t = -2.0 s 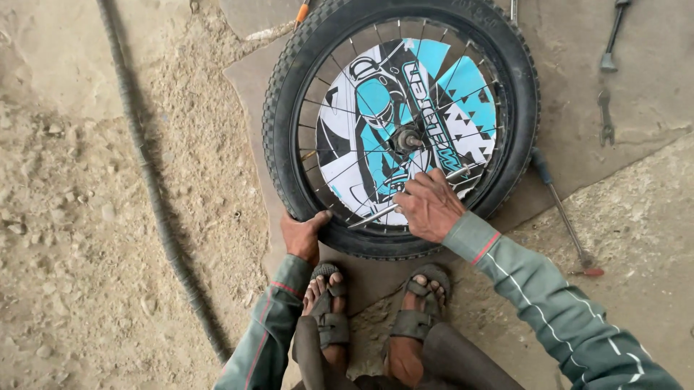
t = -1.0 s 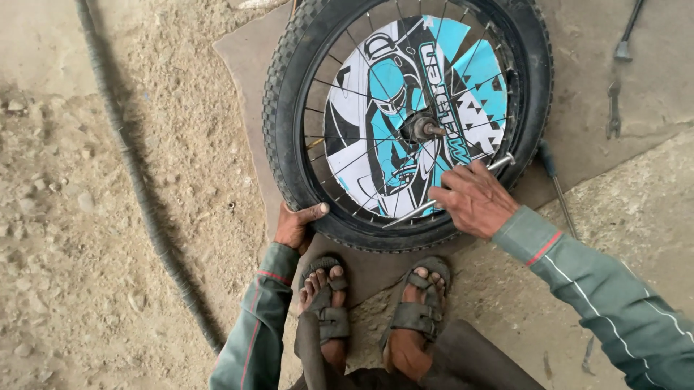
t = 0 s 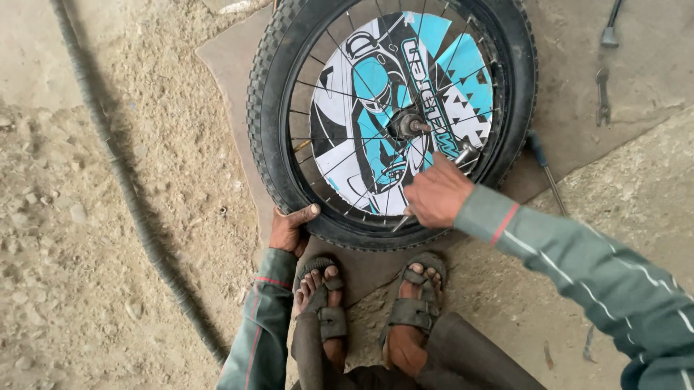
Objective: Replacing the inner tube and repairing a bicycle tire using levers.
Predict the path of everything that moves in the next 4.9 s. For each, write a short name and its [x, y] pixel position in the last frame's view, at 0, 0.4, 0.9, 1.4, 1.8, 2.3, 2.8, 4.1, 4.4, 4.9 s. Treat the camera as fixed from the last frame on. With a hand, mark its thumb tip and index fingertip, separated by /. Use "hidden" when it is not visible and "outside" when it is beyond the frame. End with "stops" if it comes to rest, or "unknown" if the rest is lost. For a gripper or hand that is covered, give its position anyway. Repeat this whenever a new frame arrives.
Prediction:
bicycle wheel with black tire and turquoise McLaren disc: [394, 108] [396, 104] [398, 113] [392, 113] [390, 115] [397, 109] [394, 112] [401, 128] [421, 120] [408, 126]
steel tire lever: [433, 191] [423, 261] [431, 263] [499, 194] [473, 179] [458, 266] [549, 178] [491, 258] [505, 265] [517, 243]
left hand: [316, 207]/[306, 185] [320, 207]/[312, 186] [319, 207]/[310, 186] [315, 204]/[307, 183] [315, 205]/[305, 183] [317, 202]/[307, 178] [315, 199]/[306, 176] [307, 192]/[302, 185] [402, 276]/[388, 280] [425, 267]/[430, 239]
right hand: [411, 209]/[430, 208] [434, 282]/[429, 250] [442, 270]/[431, 251] [488, 204]/[488, 199] [458, 208]/[475, 211] [457, 271]/[456, 256] [527, 202]/[518, 190] [481, 243]/[482, 248] [504, 251]/[505, 249] [513, 240]/[517, 232]

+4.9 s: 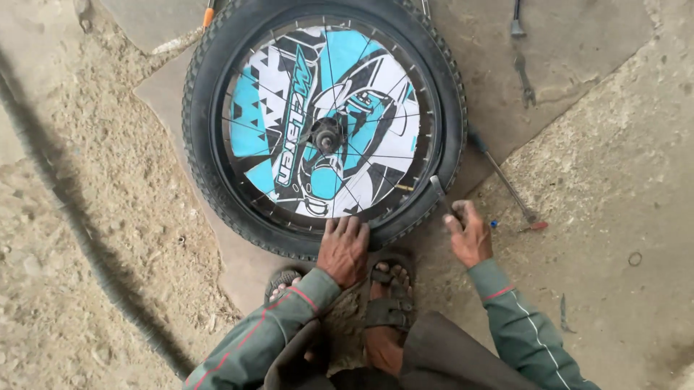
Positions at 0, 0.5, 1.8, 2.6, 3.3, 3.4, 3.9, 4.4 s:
bicycle wheel with black tire and turquoise McLaren disc: [324, 124] [303, 130] [309, 121] [311, 117] [303, 119] [304, 121] [297, 116] [294, 119]
steel tire lever: [454, 219] [451, 153] [453, 241] [433, 237] [426, 231] [426, 234] [423, 236] [417, 241]
left hand: [365, 254]/[365, 226] [371, 248]/[369, 229] [369, 254]/[374, 222] [399, 221]/[391, 181] [399, 195]/[390, 190] [398, 188]/[392, 187] [405, 191]/[395, 184] [408, 197]/[395, 189]
right hand: [450, 216]/[454, 209] [422, 171]/[436, 174] [428, 237]/[427, 213] [433, 241]/[423, 216] [429, 243]/[420, 216] [427, 246]/[420, 217] [423, 256]/[418, 221] [415, 257]/[414, 233]

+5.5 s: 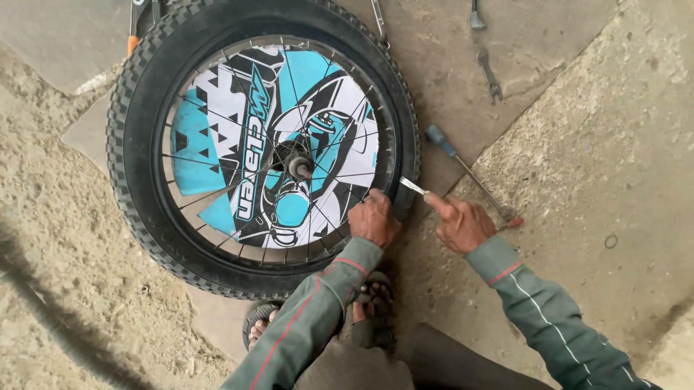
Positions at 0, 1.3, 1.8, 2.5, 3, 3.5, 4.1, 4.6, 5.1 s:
steel tire lever: [445, 206] [444, 214] [383, 196] [412, 261] [401, 250] [373, 185] [398, 258] [403, 252] [416, 190]
left hand: [392, 219]/[376, 204] [346, 274]/[344, 245] [358, 273]/[356, 242] [336, 280]/[338, 250] [355, 282]/[354, 237] [352, 272]/[347, 240] [356, 276]/[349, 240] [358, 278]/[348, 247] [360, 279]/[352, 238]
right hand: [443, 217]/[431, 192] [432, 213]/[421, 205] [366, 231]/[382, 233] [412, 266]/[402, 240] [402, 252]/[404, 246] [367, 221]/[374, 217] [397, 266]/[393, 246] [395, 248]/[402, 246] [398, 205]/[401, 204]

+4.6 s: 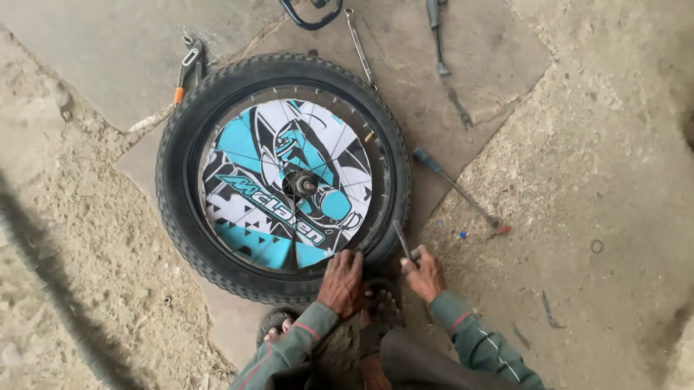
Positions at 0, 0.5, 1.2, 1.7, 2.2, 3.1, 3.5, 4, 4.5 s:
steel tire lever: [412, 265] [411, 199] [416, 277] [408, 264] [427, 214] [418, 258] [402, 277] [381, 289] [343, 303]
left hand: [368, 288]/[355, 259] [371, 289]/[360, 251] [370, 286]/[363, 250] [372, 287]/[359, 258] [363, 281]/[349, 261] [364, 282]/[358, 255] [366, 286]/[358, 256] [364, 287]/[358, 257] [336, 277]/[337, 257]
right hand: [404, 262]/[411, 260] [396, 214]/[400, 214] [413, 276]/[404, 254] [405, 268]/[409, 263] [408, 217]/[407, 215] [399, 258]/[406, 253] [398, 274]/[401, 274] [378, 281]/[377, 283] [354, 285]/[368, 282]

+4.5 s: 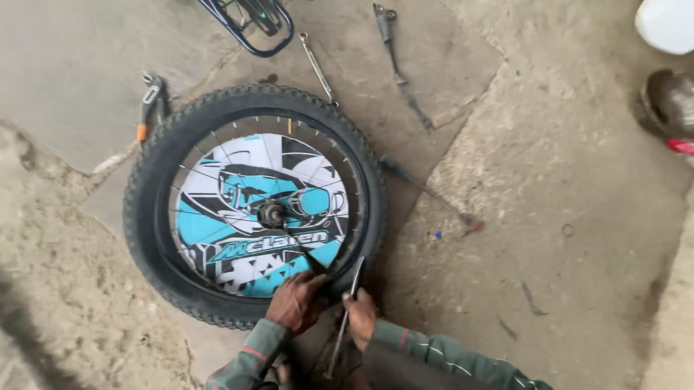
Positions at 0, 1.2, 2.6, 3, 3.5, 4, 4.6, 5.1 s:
bicycle wheel with black tire and turquoise McLaren disc: [256, 206] [282, 204] [276, 209] [268, 208] [274, 207] [269, 204] [284, 202] [276, 206]
steel tire lever: [346, 314] [411, 244] [361, 228] [410, 287] [365, 222] [440, 272] [457, 333] [406, 335]
left hand: [326, 290]/[326, 270] [292, 260]/[266, 236] [210, 260]/[215, 258] [205, 266]/[210, 257] [208, 268]/[212, 259] [207, 269]/[211, 260] [214, 266]/[218, 258] [218, 264]/[220, 256]
right hand: [354, 295]/[369, 290] [408, 251]/[411, 244] [364, 263]/[371, 256] [423, 302]/[417, 284] [366, 258]/[379, 255] [418, 282]/[430, 277] [439, 318]/[453, 309] [400, 320]/[404, 324]

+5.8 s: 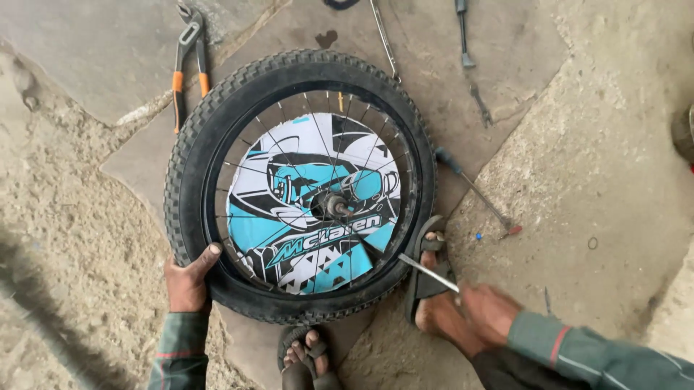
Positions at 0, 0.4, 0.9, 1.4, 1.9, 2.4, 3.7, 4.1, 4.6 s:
bicycle wheel with black tire and turquoise McLaren disc: [301, 186] [302, 187] [300, 185] [305, 187] [304, 183] [310, 186] [309, 183] [306, 182] [316, 179]
steel tire lever: [455, 288] [500, 213] [481, 206] [405, 238] [402, 244] [417, 325] [405, 234] [431, 271] [419, 315]
left hand: [217, 244]/[208, 231] [217, 248]/[203, 230] [220, 247]/[205, 232] [221, 256]/[210, 241] [219, 258]/[207, 238] [221, 255]/[213, 237] [248, 297]/[233, 283] [247, 296]/[236, 279] [252, 286]/[241, 273]
right hand: [475, 298]/[466, 279] [519, 241]/[514, 223] [499, 220]/[502, 215] [424, 223]/[420, 219] [414, 250]/[413, 247] [433, 365]/[437, 356] [416, 206]/[415, 213] [445, 278]/[459, 282] [426, 357]/[428, 338]

